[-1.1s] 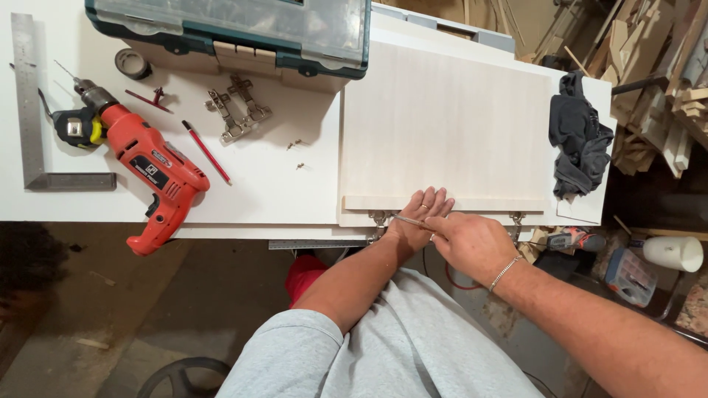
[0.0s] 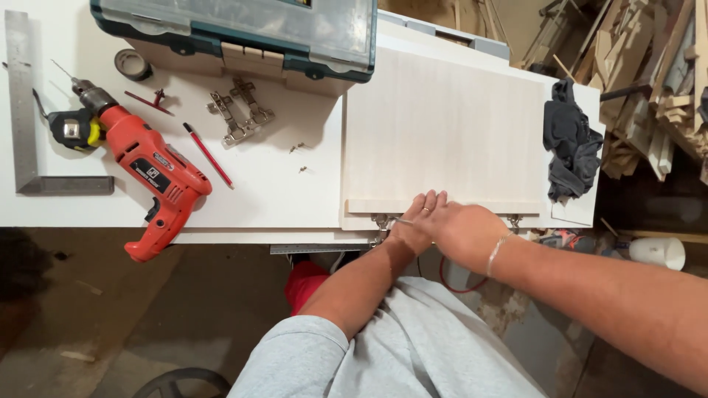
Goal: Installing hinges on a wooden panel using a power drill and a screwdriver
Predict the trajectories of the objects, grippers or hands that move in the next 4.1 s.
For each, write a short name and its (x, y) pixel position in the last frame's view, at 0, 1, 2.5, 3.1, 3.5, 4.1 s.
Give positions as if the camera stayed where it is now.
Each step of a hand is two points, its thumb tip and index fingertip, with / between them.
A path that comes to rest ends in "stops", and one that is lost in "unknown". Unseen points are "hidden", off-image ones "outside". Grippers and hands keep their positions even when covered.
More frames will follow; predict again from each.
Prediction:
wooden-handled screwdriver: (421, 227) (415, 223) (513, 251) (510, 230) (511, 227) (505, 235)
left hand: (442, 228)/(450, 206) (439, 227)/(450, 208) (443, 229)/(450, 204) (365, 191)/(346, 186) (330, 178)/(315, 166) (318, 170)/(307, 175)
right hand: (433, 239)/(420, 221) (424, 237)/(417, 227) (519, 272)/(514, 258) (525, 249)/(516, 238) (524, 249)/(515, 237) (517, 254)/(509, 243)

